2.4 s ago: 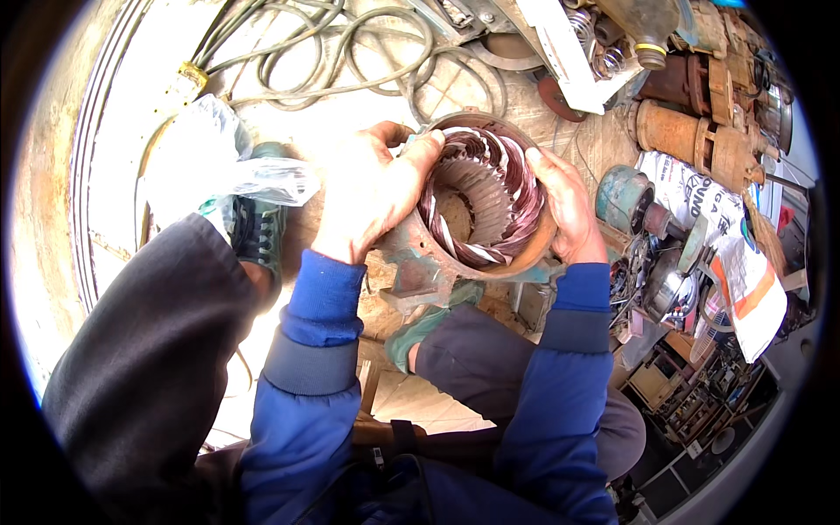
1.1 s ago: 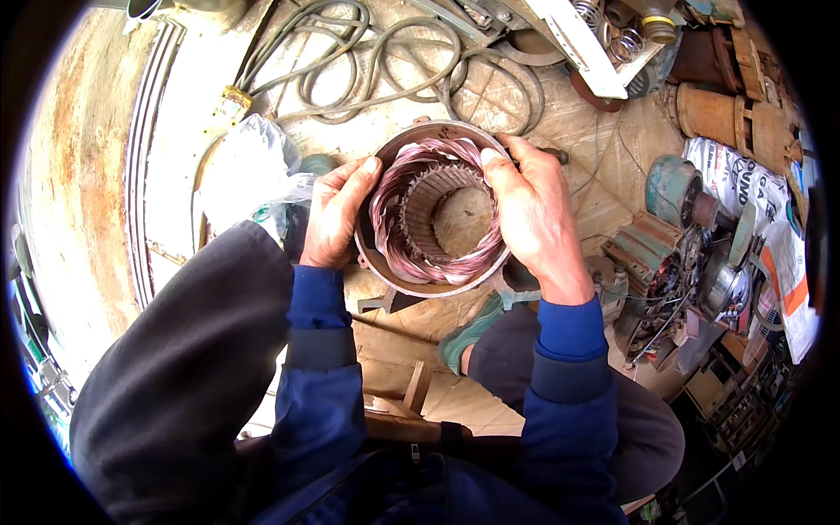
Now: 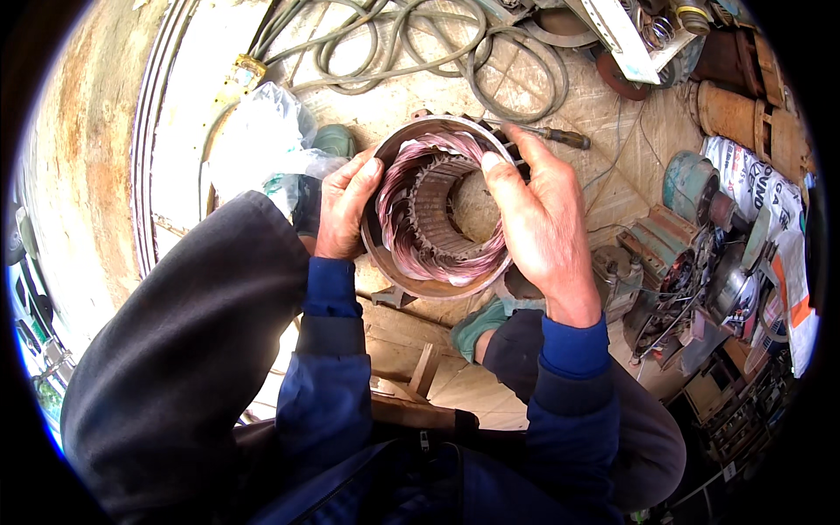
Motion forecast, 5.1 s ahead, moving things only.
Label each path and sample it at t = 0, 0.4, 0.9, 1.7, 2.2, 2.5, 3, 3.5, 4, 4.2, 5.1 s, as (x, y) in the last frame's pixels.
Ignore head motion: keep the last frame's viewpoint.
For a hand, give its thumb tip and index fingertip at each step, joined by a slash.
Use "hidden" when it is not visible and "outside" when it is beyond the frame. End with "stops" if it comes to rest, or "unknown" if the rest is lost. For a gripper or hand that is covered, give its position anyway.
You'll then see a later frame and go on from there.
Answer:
finned motor stator housing with copper windings: (441, 206) (430, 209) (427, 210) (437, 224) (449, 236) (442, 239) (447, 247) (460, 255) stops
left hand: (377, 163)/(395, 148) (363, 169)/(383, 152) (364, 168)/(384, 150) (381, 178)/(398, 158) (419, 173)/(424, 158) (403, 175)/(414, 165) (410, 188)/(418, 172) (432, 205)/(439, 178) (423, 204)/(431, 180) stops
right hand: (492, 161)/(500, 140) (468, 173)/(486, 143) (463, 180)/(485, 142) (474, 201)/(488, 146) (490, 221)/(504, 165) (486, 252)/(536, 196) (485, 303)/(545, 247) (507, 317)/(550, 262) (500, 318)/(549, 261) (500, 318)/(549, 262) unknown

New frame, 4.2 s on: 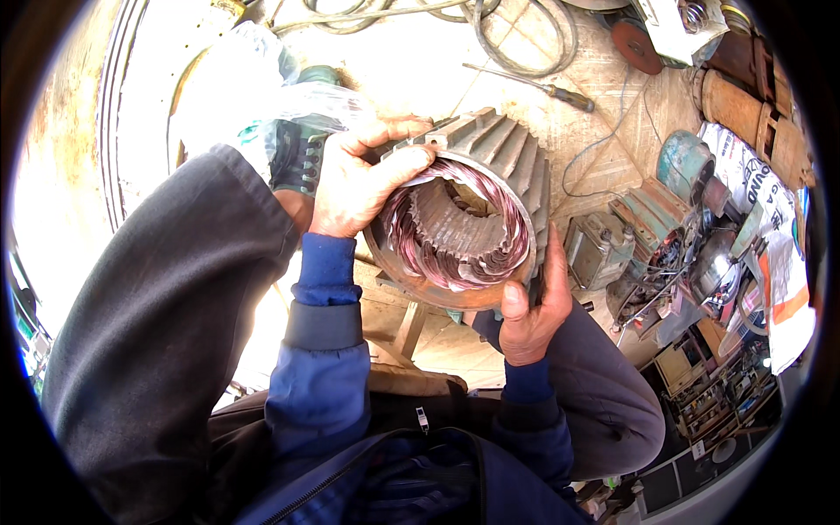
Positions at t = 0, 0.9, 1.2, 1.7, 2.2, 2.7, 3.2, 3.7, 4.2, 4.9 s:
left hand: (420, 156)/(430, 127) (418, 154)/(430, 126) (416, 152)/(428, 126) (412, 145)/(421, 121) (399, 152)/(407, 127) (391, 147)/(401, 126) (385, 145)/(396, 125) (387, 144)/(398, 125) (392, 138)/(401, 120) (414, 118)/(422, 110)

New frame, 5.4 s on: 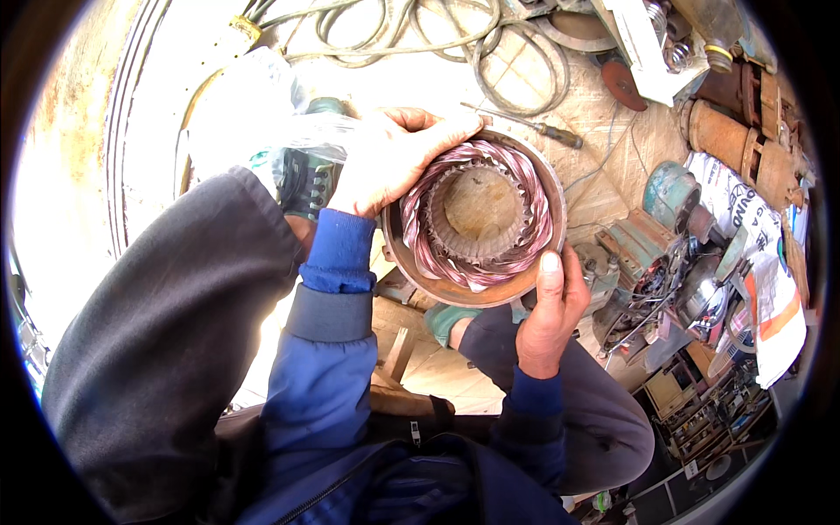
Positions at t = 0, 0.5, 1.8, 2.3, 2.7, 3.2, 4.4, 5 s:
finned motor stator housing with copper windings: (474, 214) (499, 185) (528, 175) stops
left hand: (468, 126)/(463, 130) (509, 93)/(471, 108) (534, 76)/(506, 88) (535, 76)/(507, 89) (536, 75)/(508, 92) (535, 76)/(504, 88) (531, 71)/(502, 86) (529, 73)/(495, 86)
right hand: (550, 254)/(552, 226) (590, 224)/(561, 215) (613, 221)/(604, 200) (613, 220)/(604, 200) (615, 221)/(604, 201) (618, 222)/(604, 204) (613, 220)/(602, 198) (611, 220)/(602, 199)

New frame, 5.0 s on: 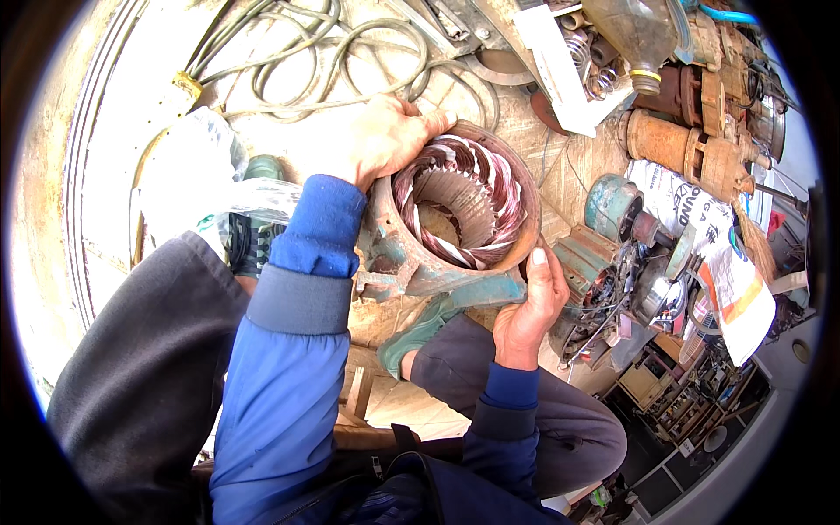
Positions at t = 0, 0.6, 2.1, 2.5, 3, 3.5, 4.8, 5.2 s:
finned motor stator housing with copper windings: (453, 214) (451, 214) (397, 254) (399, 275) (420, 278) (419, 281) (414, 293) (415, 307)
left hand: (452, 119)/(423, 132) (448, 119)/(416, 132) (322, 212)/(332, 211) (362, 207)/(341, 189) (388, 262)/(356, 235) (377, 258)/(377, 242) (343, 228)/(390, 230) (343, 235)/(391, 241)
right hand: (542, 251)/(533, 230) (538, 252)/(531, 229) (492, 239)/(491, 226) (466, 279)/(489, 235) (472, 259)/(480, 233) (464, 279)/(474, 247) (455, 314)/(475, 303) (461, 333)/(474, 323)

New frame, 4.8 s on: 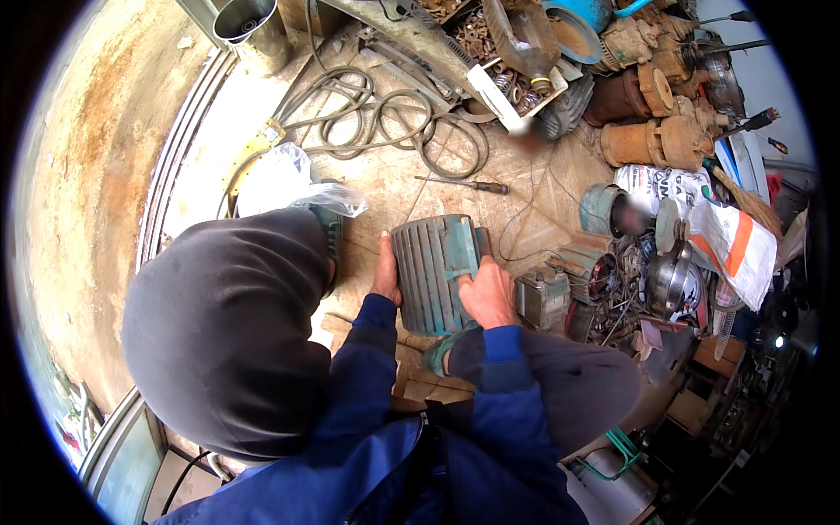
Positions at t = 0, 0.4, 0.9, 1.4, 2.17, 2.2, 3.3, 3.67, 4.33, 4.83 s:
finned motor stator housing with copper windings: (438, 274) (439, 283) (440, 223) (424, 223) (444, 227) (442, 229) (426, 215) (407, 207) (410, 206) (417, 217)
left hand: (385, 233)/(419, 237) (385, 235)/(420, 242) (363, 204)/(384, 195) (351, 212)/(371, 202) (357, 206)/(391, 204) (356, 206)/(391, 204) (372, 192)/(385, 183) (344, 191)/(368, 181) (352, 189)/(371, 181) (366, 194)/(376, 192)
right hand: (467, 279)/(483, 274) (474, 295)/(484, 288) (492, 275)/(493, 255) (478, 275)/(480, 253) (520, 233)/(507, 238) (521, 234)/(508, 239) (492, 230)/(485, 248) (457, 225)/(460, 234) (462, 224)/(462, 233) (463, 212)/(465, 226)

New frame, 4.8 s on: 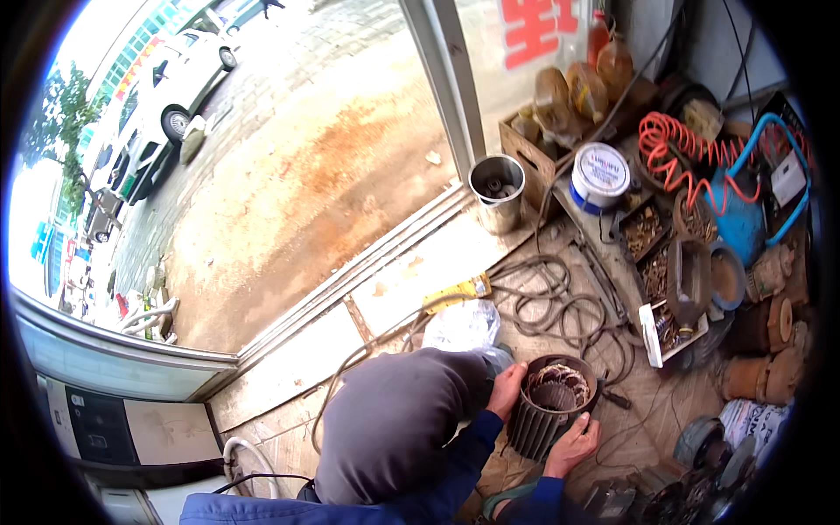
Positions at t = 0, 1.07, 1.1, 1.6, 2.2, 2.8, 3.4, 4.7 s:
finned motor stator housing with copper windings: (553, 403) (558, 421) (559, 424) (564, 415) (570, 420) (568, 430) (568, 438) (559, 442)
left hand: (524, 365)/(532, 366) (535, 389)/(535, 373) (539, 392)/(540, 377) (546, 392)/(550, 377) (556, 401)/(549, 391) (549, 403)/(537, 407) (551, 416)/(540, 418) (559, 414)/(552, 386)
right hand: (588, 415)/(583, 425) (567, 452)/(562, 457) (567, 455)/(563, 460) (580, 459)/(569, 466) (607, 463)/(588, 474) (614, 467)/(592, 470) (618, 474)/(596, 475) (625, 450)/(607, 452)

